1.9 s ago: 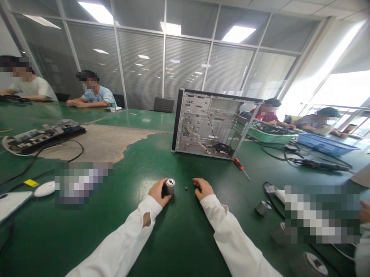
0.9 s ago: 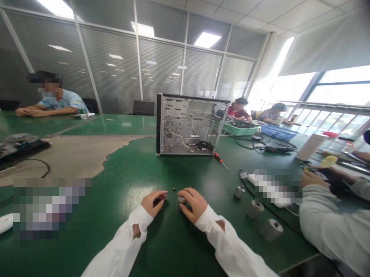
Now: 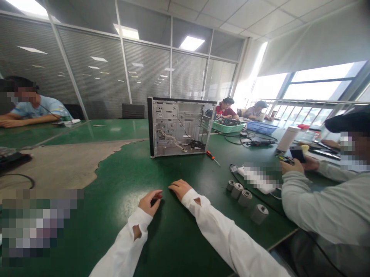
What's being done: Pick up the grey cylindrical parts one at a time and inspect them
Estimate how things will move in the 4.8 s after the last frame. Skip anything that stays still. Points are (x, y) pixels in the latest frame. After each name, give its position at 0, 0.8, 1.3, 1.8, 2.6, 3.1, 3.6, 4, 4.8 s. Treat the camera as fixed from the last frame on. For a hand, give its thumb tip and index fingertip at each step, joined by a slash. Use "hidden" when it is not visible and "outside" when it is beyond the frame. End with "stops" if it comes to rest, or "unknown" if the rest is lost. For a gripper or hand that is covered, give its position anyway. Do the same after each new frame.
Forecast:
grey metal cylinder: (259, 214) (259, 214) (259, 214) (227, 208) (159, 188) (163, 190) (162, 193) stops
left hand: (159, 199)/(162, 192) (160, 199)/(162, 192) (160, 199)/(162, 192) (159, 199)/(162, 192) (161, 193)/(161, 183) (160, 191)/(156, 183) (158, 193)/(160, 185) (156, 192)/(160, 186) (160, 191)/(166, 187)
right hand: (175, 190)/(168, 188) (242, 182)/(238, 181) (246, 189)/(245, 181) (223, 208)/(218, 198) (173, 175)/(172, 176) (169, 186)/(167, 182) (165, 204)/(164, 182) stops

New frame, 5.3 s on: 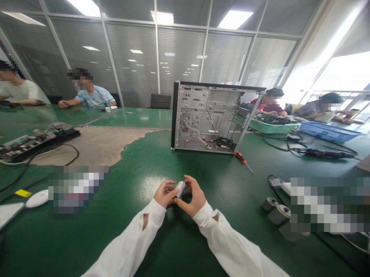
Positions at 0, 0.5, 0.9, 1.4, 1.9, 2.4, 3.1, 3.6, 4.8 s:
grey metal cylinder: (179, 190) (176, 187) (176, 189) (177, 189) (178, 190) (177, 189) (171, 181) (170, 183) (177, 189)
left hand: (178, 189)/(174, 183) (172, 185)/(172, 181) (173, 187)/(176, 182) (175, 186)/(177, 182) (172, 182)/(178, 183) (176, 190)/(176, 183) (164, 177)/(172, 181) (172, 184)/(164, 174) (178, 199)/(176, 180)
right hand: (179, 199)/(185, 176) (179, 201)/(185, 176) (179, 202)/(185, 175) (181, 191)/(185, 179) (182, 191)/(186, 180) (181, 190)/(186, 181) (189, 183)/(188, 179) (186, 185)/(185, 181) (184, 191)/(182, 181)

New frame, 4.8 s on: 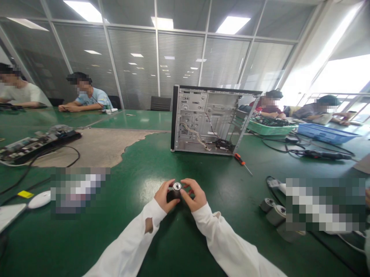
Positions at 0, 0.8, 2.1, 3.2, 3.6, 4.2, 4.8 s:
grey metal cylinder: (176, 190) (176, 191) (176, 191) (238, 231) (317, 253) (308, 248) (308, 248)
right hand: (183, 192)/(181, 182) (191, 193)/(188, 192) (201, 193)/(194, 188) (233, 235)/(233, 216) (312, 255)/(334, 243) (193, 197)/(187, 188) (320, 239)/(321, 232)

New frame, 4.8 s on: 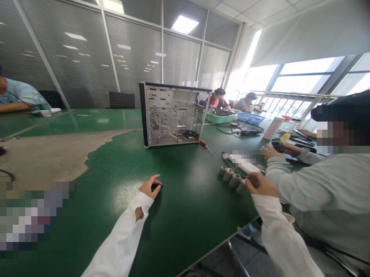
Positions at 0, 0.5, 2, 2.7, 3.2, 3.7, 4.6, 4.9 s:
grey metal cylinder: (242, 187) (242, 187) (152, 179) (154, 180) (154, 179) (153, 179) (160, 175) (160, 175)
left hand: (159, 187)/(160, 177) (159, 186)/(160, 176) (152, 187)/(151, 172) (153, 183)/(154, 174) (152, 179)/(147, 171) (149, 176)/(147, 174) (155, 181)/(153, 176) (157, 182)/(153, 176)
right hand: (247, 180)/(248, 176) (248, 182)/(247, 182) (162, 183)/(162, 167) (161, 184)/(160, 169) (161, 179)/(158, 173) (159, 181)/(157, 172) (165, 172)/(159, 173) (164, 171)/(160, 174)

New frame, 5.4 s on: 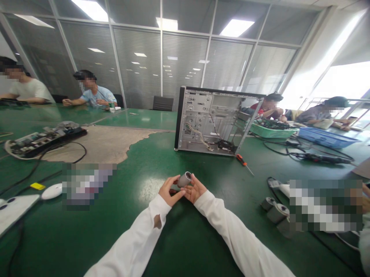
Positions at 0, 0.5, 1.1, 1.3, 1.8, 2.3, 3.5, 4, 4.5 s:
grey metal cylinder: (184, 180) (174, 183) (173, 180) (176, 183) (176, 185) (176, 185) (176, 185) (176, 185) (183, 192)
left hand: (183, 191)/(180, 177) (179, 187)/(177, 178) (176, 184)/(171, 177) (178, 190)/(175, 181) (177, 194)/(175, 181) (177, 194)/(175, 181) (176, 193)/(174, 181) (177, 193)/(175, 182) (183, 202)/(181, 193)
right hand: (191, 174)/(184, 180) (188, 179)/(185, 179) (182, 192)/(185, 175) (184, 194)/(182, 175) (185, 194)/(180, 183) (180, 182)/(178, 177) (202, 188)/(198, 184) (203, 189)/(198, 184) (186, 199)/(184, 183)

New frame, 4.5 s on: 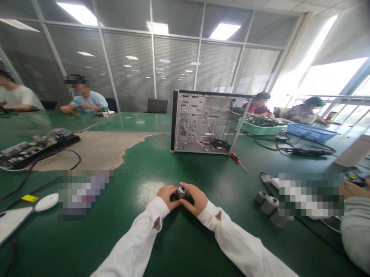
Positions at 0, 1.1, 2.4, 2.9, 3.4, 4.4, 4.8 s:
grey metal cylinder: (181, 193) (291, 229) (290, 228) (290, 228) (295, 230) (301, 233) (304, 235)
grey metal cylinder: (281, 218) (281, 218) (281, 218) (281, 218) (281, 218) (268, 226) (186, 193)
left hand: (182, 203)/(180, 195) (179, 197)/(183, 194) (177, 196)/(181, 191) (177, 195)/(182, 191) (178, 195)/(182, 191) (177, 196)/(182, 191) (169, 190)/(174, 180)
right hand: (184, 200)/(181, 184) (285, 239)/(290, 222) (302, 227)/(301, 222) (299, 226)/(299, 222) (295, 227)/(298, 211) (268, 224)/(261, 212) (186, 199)/(185, 179)

